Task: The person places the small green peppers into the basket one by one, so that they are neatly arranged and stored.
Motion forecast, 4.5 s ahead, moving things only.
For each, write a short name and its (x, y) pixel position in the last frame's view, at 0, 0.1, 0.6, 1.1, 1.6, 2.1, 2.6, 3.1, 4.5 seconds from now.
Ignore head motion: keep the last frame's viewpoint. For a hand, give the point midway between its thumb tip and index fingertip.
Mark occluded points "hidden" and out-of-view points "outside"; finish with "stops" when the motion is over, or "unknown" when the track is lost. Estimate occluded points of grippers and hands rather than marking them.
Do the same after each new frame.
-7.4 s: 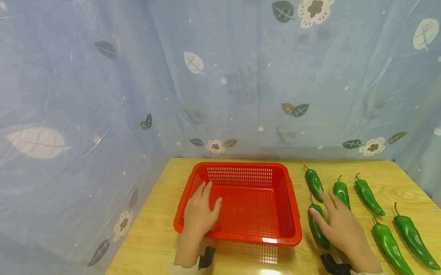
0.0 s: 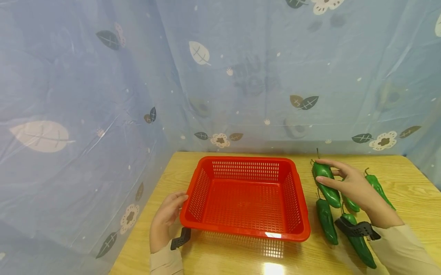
dark green pepper: (327, 184) (322, 183) (302, 175) (282, 171) (264, 171) (245, 178) (232, 182) (221, 186) (211, 197)
right hand: (320, 169) (316, 168) (294, 162) (274, 160) (257, 161) (238, 168) (226, 174) (216, 177) (206, 190)

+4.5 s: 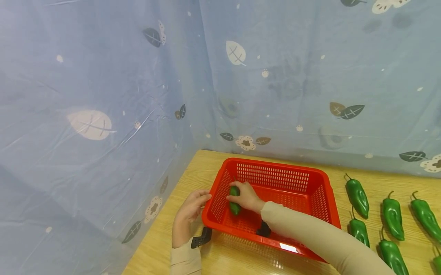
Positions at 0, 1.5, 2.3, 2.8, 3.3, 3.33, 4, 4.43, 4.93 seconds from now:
right hand: (229, 192) (230, 193) (230, 193) (241, 184) (253, 174) (254, 174) (281, 160) (307, 159) (342, 168)

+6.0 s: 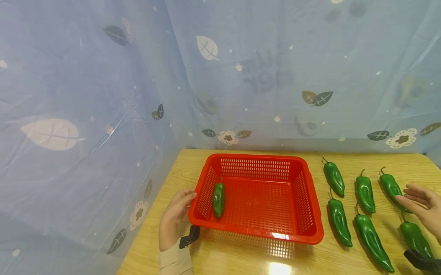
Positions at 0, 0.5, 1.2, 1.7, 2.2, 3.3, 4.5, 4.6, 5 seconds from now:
bright green pepper: (418, 244) (418, 244) (417, 246) (416, 247) (418, 248) (418, 222) (370, 192) (365, 191) (339, 181)

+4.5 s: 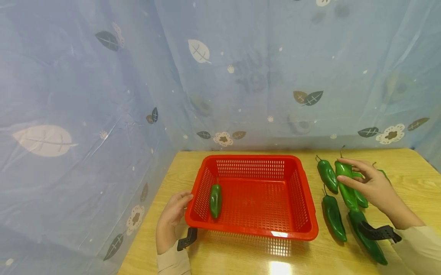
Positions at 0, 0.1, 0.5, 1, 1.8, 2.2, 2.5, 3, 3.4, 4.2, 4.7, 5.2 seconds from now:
bright green pepper: (347, 185) (342, 183) (322, 176) (300, 172) (267, 170) (249, 174) (238, 176) (230, 183) (227, 188) (226, 197) stops
right hand: (342, 169) (337, 167) (316, 161) (293, 157) (260, 156) (242, 161) (232, 165) (223, 173) (221, 178) (220, 188) stops

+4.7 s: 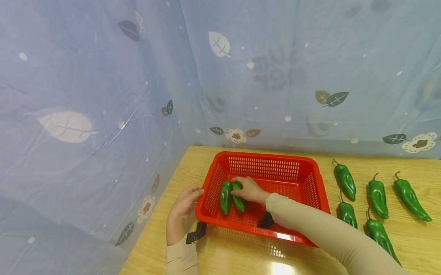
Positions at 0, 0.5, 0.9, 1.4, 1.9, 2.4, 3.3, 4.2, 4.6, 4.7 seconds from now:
right hand: (232, 188) (232, 189) (232, 188) (232, 187) (232, 188) (235, 182) (251, 165) (288, 150) (317, 148) (325, 150)

